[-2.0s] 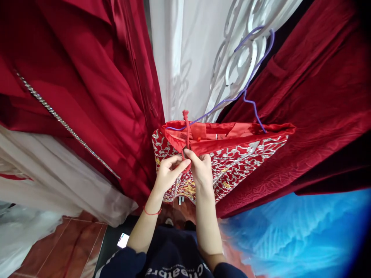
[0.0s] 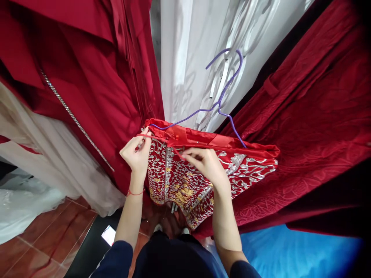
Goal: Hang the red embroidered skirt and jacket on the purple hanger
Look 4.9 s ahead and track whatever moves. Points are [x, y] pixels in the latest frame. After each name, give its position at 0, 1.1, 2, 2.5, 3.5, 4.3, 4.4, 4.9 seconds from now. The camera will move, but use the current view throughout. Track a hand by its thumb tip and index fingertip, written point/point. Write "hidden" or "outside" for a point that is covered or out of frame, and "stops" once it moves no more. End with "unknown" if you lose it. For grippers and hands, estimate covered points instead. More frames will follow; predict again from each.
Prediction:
red embroidered skirt: [194, 178] [181, 170] [186, 167] [183, 170] [192, 167] [193, 169] [193, 169] [200, 177]
left hand: [149, 135]/[152, 135] [155, 136]/[158, 138] [147, 132]/[150, 133] [160, 144]/[155, 133] [156, 125]/[156, 120] [153, 121]/[155, 112] [152, 122]/[154, 110] [168, 124]/[164, 130]
right hand: [183, 154]/[181, 155] [183, 142]/[183, 141] [200, 143]/[198, 139] [177, 148]/[181, 149] [260, 157]/[267, 152] [265, 145]/[267, 148] [264, 145]/[267, 147] [263, 148]/[265, 150]

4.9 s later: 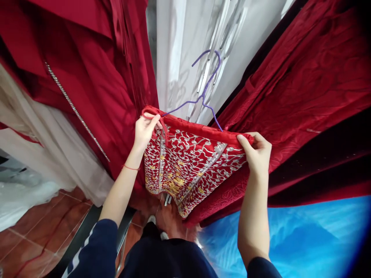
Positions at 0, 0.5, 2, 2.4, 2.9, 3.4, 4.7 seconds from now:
red embroidered skirt: [188, 162] [189, 165] [108, 238] [108, 238] [108, 238] [191, 167] [183, 160]
red and gold embroidered jacket: hidden outside outside hidden outside [91, 181] [166, 111]
left hand: [160, 114]/[157, 119] [165, 121]/[157, 105] unknown
right hand: [238, 136]/[241, 138] [236, 133]/[243, 127] outside outside [85, 190]/[90, 186] [130, 121]/[141, 125] [185, 113]/[196, 123]

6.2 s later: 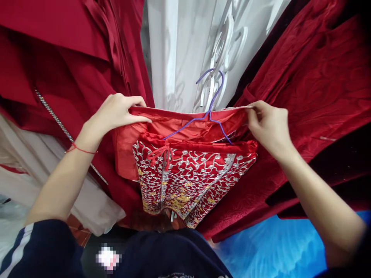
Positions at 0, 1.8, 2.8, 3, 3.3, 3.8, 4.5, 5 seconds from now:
red and gold embroidered jacket: [174, 127] [191, 128] [160, 157] [162, 161] [160, 161] [147, 164] [157, 167] [158, 167]
left hand: [151, 121]/[144, 113] [142, 122]/[145, 125] [150, 123]/[153, 121] [162, 135]/[161, 130] [159, 141]/[152, 137] [152, 135]/[140, 130] [153, 139]/[140, 136] [166, 144]/[168, 128]

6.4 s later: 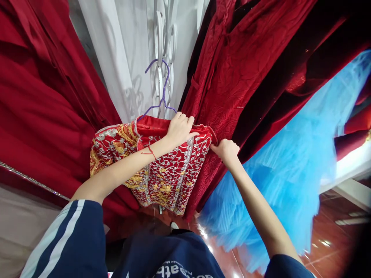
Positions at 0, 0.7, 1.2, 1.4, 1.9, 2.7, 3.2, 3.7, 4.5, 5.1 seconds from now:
red embroidered skirt: [171, 170] [177, 171] [172, 176] [171, 173] [172, 173] [173, 175] [174, 166] [178, 164] [162, 190] [162, 190]
red and gold embroidered jacket: [125, 147] [131, 147] [125, 150] [123, 150] [124, 151] [134, 154] [130, 152] [140, 148] [163, 152] [165, 153]
purple wire hanger: [163, 100] [164, 100] [164, 101] [164, 100] [163, 100] [164, 100] [164, 100] [163, 100] [167, 88] [165, 99]
left hand: [201, 133]/[191, 121] [204, 127]/[193, 119] [197, 132]/[190, 122] [197, 132]/[190, 122] [198, 132]/[189, 121] [199, 131]/[196, 114] [189, 130]/[187, 119] [192, 129]/[187, 113] [180, 109]/[180, 111] [175, 135]/[168, 128]
right hand: [212, 144]/[220, 146] [233, 155]/[234, 159] [217, 161]/[217, 170] [224, 159]/[225, 163] [215, 166]/[219, 168] [202, 140]/[213, 132] [210, 137]/[211, 137] [220, 132]/[220, 137] [191, 145]/[190, 150] [214, 136]/[215, 128]

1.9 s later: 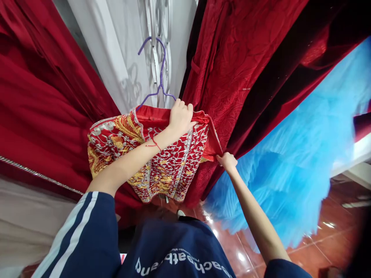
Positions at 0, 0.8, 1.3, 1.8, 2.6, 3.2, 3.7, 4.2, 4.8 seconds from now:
red embroidered skirt: [174, 164] [175, 166] [176, 157] [179, 154] [158, 178] stops
red and gold embroidered jacket: [125, 145] [135, 147] [130, 145] [140, 140] [163, 143] [166, 144] [171, 144] [178, 148] [171, 150]
purple wire hanger: [161, 87] [161, 86] [162, 87] [161, 87] [163, 72] [163, 85] stops
left hand: [200, 120]/[190, 110] [200, 119]/[196, 101] [189, 119]/[187, 107] [193, 118]/[187, 100] [179, 96]/[180, 98] [175, 125]/[168, 118] [177, 122]/[169, 121] [173, 116]/[169, 115] [144, 113]/[138, 101]
right hand: [218, 156]/[223, 157] [204, 128]/[216, 120] [212, 125]/[214, 126] [223, 118]/[224, 123] [192, 133]/[191, 138] [217, 124]/[217, 114] [227, 123]/[230, 132] [229, 149]/[232, 156] [209, 136]/[219, 126]

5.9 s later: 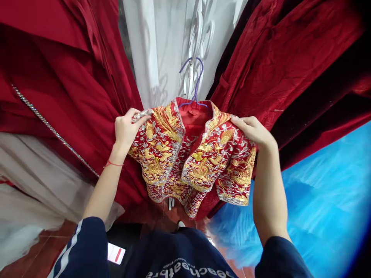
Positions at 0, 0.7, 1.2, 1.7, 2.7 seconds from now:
red and gold embroidered jacket: [188, 151] [186, 153] [181, 155] [182, 147] [183, 151]
left hand: [149, 117]/[142, 116] [131, 156]/[126, 155] [125, 177]/[115, 170] [154, 179]/[156, 178] [169, 194]/[168, 193]
right hand: [228, 119]/[229, 130] [235, 149]/[242, 146] [236, 181]/[245, 180] [183, 189]/[183, 189] unknown

